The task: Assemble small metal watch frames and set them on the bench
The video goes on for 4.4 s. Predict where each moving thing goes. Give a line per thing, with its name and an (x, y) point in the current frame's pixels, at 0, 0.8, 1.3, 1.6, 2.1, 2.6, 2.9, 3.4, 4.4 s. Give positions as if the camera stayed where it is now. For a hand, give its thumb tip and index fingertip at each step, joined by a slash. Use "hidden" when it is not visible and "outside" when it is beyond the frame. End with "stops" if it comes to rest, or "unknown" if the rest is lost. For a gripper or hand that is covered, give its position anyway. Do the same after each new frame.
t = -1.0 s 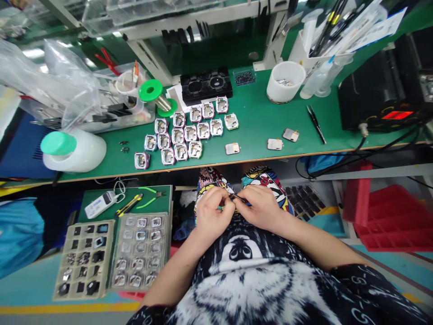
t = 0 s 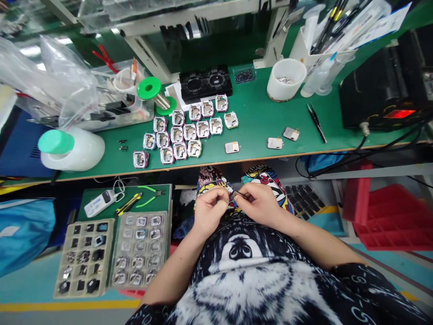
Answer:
left hand: (227, 200)/(226, 206) (226, 202)/(227, 207) (226, 201)/(228, 204) (225, 201)/(228, 205) (225, 199)/(227, 203) (226, 198)/(227, 201) (226, 198)/(228, 198) (227, 196)/(225, 196) (234, 190)/(233, 190)

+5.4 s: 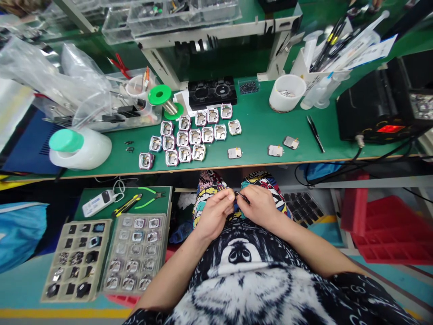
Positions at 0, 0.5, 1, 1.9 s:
small metal watch part: (237, 194) (240, 192) (242, 187) (244, 188)
left hand: (235, 194)/(232, 203) (239, 202)/(238, 208) (251, 221)/(249, 229) (239, 199)/(238, 196)
right hand: (240, 195)/(243, 202) (243, 193)/(244, 199) (242, 189)/(244, 194) (241, 189)/(244, 176)

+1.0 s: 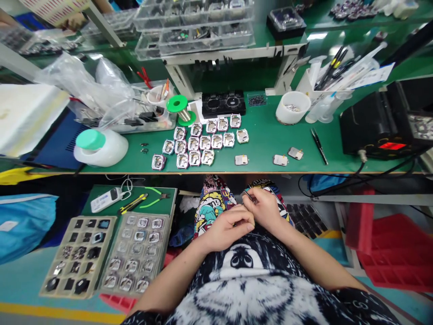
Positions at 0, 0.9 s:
left hand: (255, 226)/(252, 234) (243, 204)/(242, 202)
right hand: (246, 195)/(247, 200) (245, 195)/(248, 183)

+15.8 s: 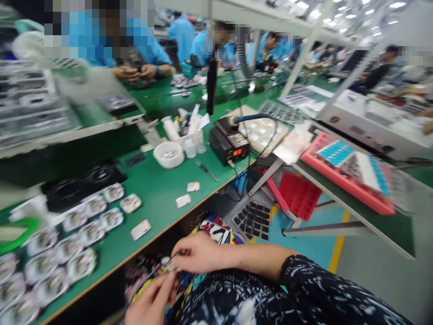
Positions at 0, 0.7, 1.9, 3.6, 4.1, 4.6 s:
small metal watch part: (171, 266) (168, 258) (175, 249) (187, 260) (196, 254) (227, 239)
left hand: (178, 272)/(176, 282) (166, 271)/(169, 269) (158, 270)/(154, 285) unknown
right hand: (174, 261)/(172, 260) (172, 254)/(173, 257) (174, 245)/(181, 247) (186, 259)/(187, 257) (189, 271)/(188, 259) (229, 245)/(229, 235)

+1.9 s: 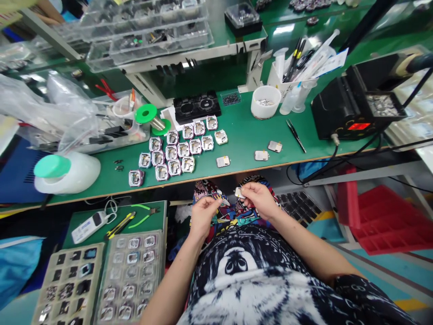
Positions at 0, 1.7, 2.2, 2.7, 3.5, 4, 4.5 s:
small metal watch part: (239, 192) (239, 205) (248, 206) (279, 213) hidden hidden hidden
right hand: (240, 190)/(242, 194) (238, 203)/(239, 203) (240, 214)/(240, 205) (283, 219)/(284, 211) outside outside outside

